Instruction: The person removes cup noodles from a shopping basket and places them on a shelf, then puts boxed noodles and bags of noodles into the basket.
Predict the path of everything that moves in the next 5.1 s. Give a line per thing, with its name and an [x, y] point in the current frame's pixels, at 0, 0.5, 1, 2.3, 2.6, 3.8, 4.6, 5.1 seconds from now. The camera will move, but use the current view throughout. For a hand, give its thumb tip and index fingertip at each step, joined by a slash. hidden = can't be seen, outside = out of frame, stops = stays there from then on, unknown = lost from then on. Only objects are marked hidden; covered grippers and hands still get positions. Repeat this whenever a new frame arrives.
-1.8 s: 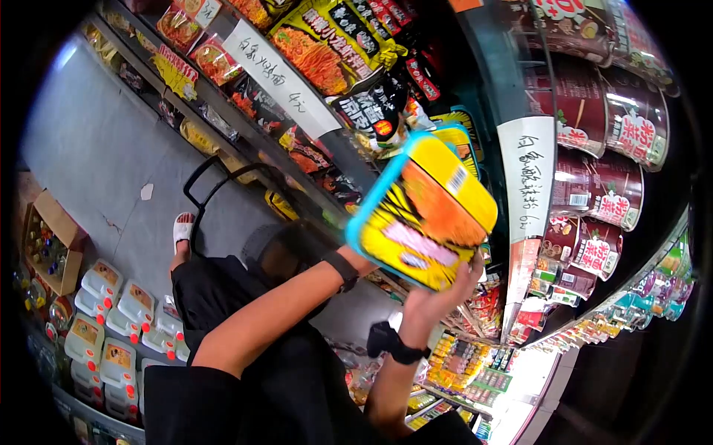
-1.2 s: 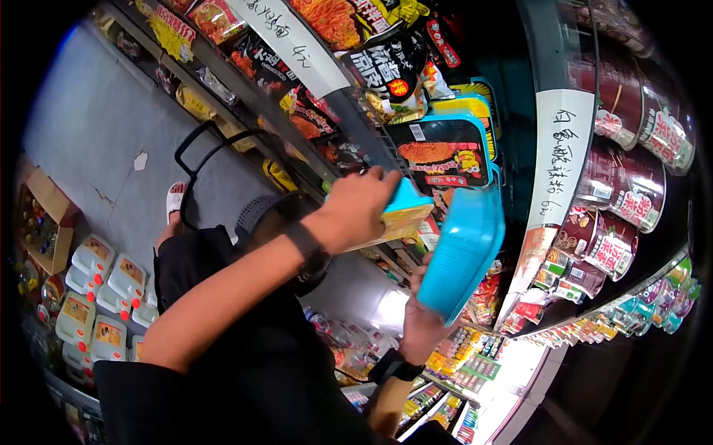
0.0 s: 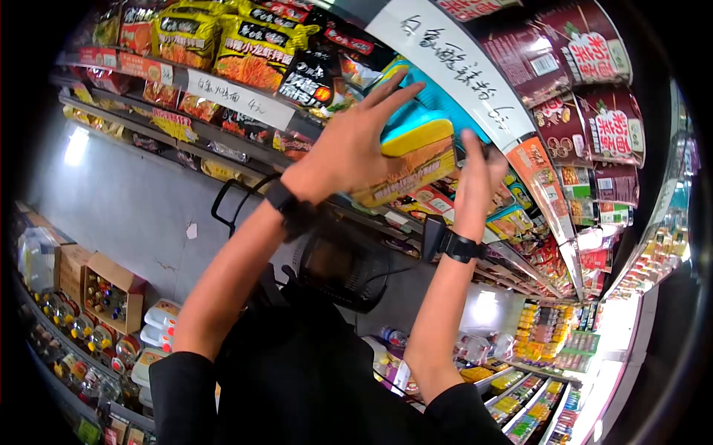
yellow and blue noodle box: [410, 159] [418, 146] [500, 210] [499, 175] hidden hidden hidden hidden
left hand: [400, 162]/[418, 88] [414, 146]/[419, 87] [495, 210]/[479, 168] [496, 162]/[506, 148] [484, 146]/[492, 132] [287, 239]/[295, 235] [214, 203]/[229, 192] [181, 191]/[185, 160]
right hand: [470, 131]/[486, 122] [472, 141]/[486, 134] [503, 237]/[505, 216] [520, 185]/[522, 169] [511, 164]/[513, 158] [518, 351]/[520, 340] [373, 365]/[379, 355] [313, 302]/[314, 285]

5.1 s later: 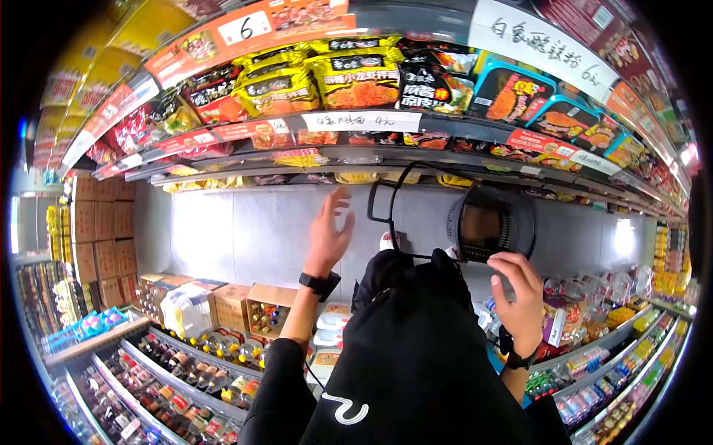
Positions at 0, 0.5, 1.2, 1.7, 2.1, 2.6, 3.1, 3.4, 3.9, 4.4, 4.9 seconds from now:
black wheeled shopping basket: [492, 225] [492, 225] [473, 224] [395, 253] [310, 285] [233, 305] [194, 288] [177, 275] [150, 257] [129, 258] [121, 247]
left hand: [352, 216]/[346, 190] [377, 230]/[378, 209] [356, 254]/[355, 249] [300, 308]/[298, 302] [261, 353]/[261, 350] [249, 373]/[252, 374] [220, 301]/[218, 299] [198, 288]/[207, 293] [193, 275]/[198, 272] [171, 276]/[172, 272] [169, 268]/[170, 267]
right hand: [499, 277]/[498, 263] [512, 300]/[513, 288] [490, 303]/[487, 294] [420, 319]/[411, 313] [313, 334]/[303, 329] [220, 331]/[213, 328] [222, 295]/[202, 283] [206, 284]/[201, 277] [198, 261]/[195, 258] [172, 259]/[170, 257] [123, 204]/[117, 194]

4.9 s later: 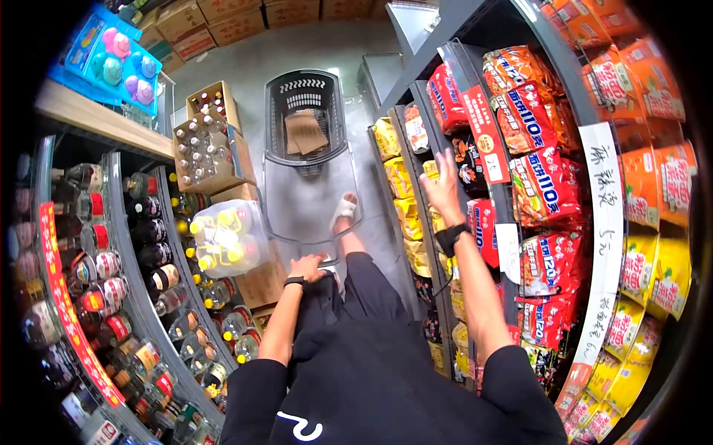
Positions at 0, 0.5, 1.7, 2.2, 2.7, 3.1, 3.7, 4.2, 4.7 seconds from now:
black wheeled shopping basket: [304, 117] [301, 68] stops
red noodle multipack bag: [447, 98] [441, 95] [432, 94] [424, 93] [336, 94] [345, 47] [308, 93] [312, 65] [304, 40]
left hand: [323, 270]/[320, 261] [274, 237]/[272, 239] [246, 122]/[252, 122] [244, 104]/[249, 102] [321, 78]/[325, 85] [286, 32]/[310, 30] [283, 49]/[308, 68] [297, 57]/[284, 24] [285, 34]/[284, 33]
right hand: [425, 175]/[441, 153] [451, 107]/[461, 109] [422, 111]/[439, 107] [421, 100]/[424, 101] [365, 69]/[371, 69] outside/[424, 3] [348, 54]/[343, 64] [343, 57]/[337, 66] [316, 29]/[327, 25]

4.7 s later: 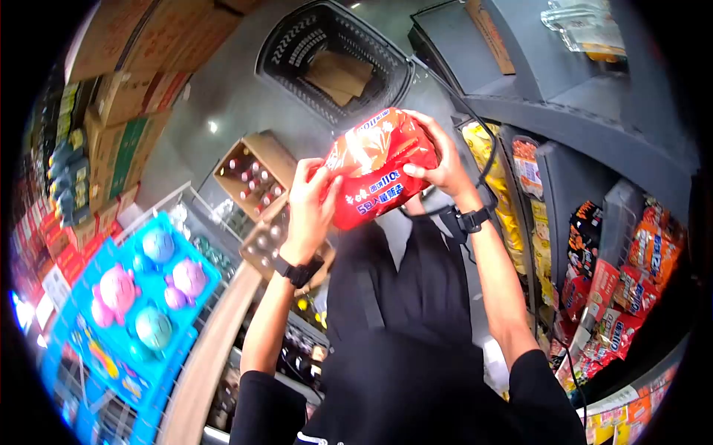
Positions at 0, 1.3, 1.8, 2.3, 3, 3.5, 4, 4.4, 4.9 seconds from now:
black wheeled shopping basket: [332, 65] [332, 65] [358, 92] [382, 160] [408, 166] [400, 134] [362, 123] [397, 150] [423, 168]
red noodle multipack bag: [379, 167] [352, 104] [431, 182] stops
black noodle multipack bag: [585, 236] [585, 236] [585, 236] [585, 236] [586, 238] [590, 239] [584, 245] [578, 250] [472, 230]
left hand: [339, 179]/[334, 170] [348, 110]/[345, 108] [393, 160]/[387, 135] [386, 206]/[382, 183] [376, 177]/[392, 162] [360, 104]/[361, 80] [314, 91]/[299, 70] [352, 121]/[340, 94] [451, 228]/[466, 183]
right hand: [405, 167]/[410, 114] [424, 184]/[431, 173] [541, 266]/[555, 263] [584, 263]/[598, 265] [580, 264]/[604, 266] [579, 260]/[593, 259] [570, 267]/[596, 273] [564, 277]/[586, 277] [483, 264]/[500, 243]

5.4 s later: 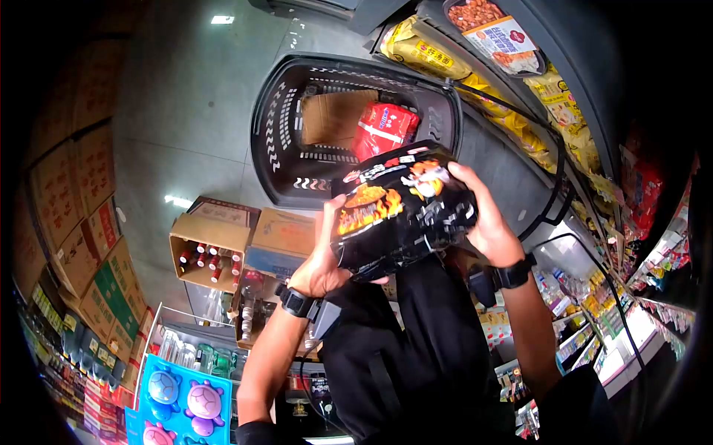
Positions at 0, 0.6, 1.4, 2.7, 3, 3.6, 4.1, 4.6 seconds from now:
black wheeled shopping basket: [351, 131] [351, 131] [351, 131] [364, 142] [368, 141] [361, 141] stops
black noodle multipack bag: [401, 211] [364, 161] [311, 110] [344, 135] stops
red noodle multipack bag: [639, 189] [639, 189] [639, 189] [639, 189] [645, 163] [643, 165] [641, 171] [515, 267]
left hand: [337, 192]/[382, 205] [352, 221]/[298, 161] [322, 140]/[298, 130] [347, 161]/[343, 149] [380, 196]/[369, 187] [428, 213]/[420, 205] [424, 218]/[416, 208] [484, 222]/[484, 190]
right hand: [455, 169]/[434, 165] [417, 158]/[410, 131] [403, 153]/[388, 148] [641, 218]/[651, 218] [647, 197]/[655, 194] [647, 200]/[652, 195] [643, 210]/[644, 205] [553, 292]/[557, 283]

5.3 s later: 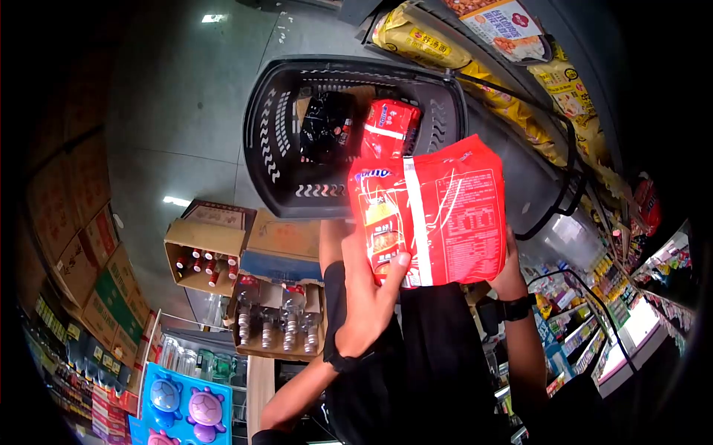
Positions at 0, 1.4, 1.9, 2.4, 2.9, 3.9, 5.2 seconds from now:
red noodle multipack bag: [429, 217] [316, 115] [324, 106] stops
left hand: [397, 252]/[372, 221] [288, 131]/[274, 116] [294, 110]/[272, 87] [291, 212]/[289, 193] [333, 352]/[327, 347] [421, 355]/[417, 342] unknown
right hand: [509, 223]/[481, 210] [351, 123]/[360, 116] [359, 134]/[368, 119] [505, 250]/[503, 238] unknown

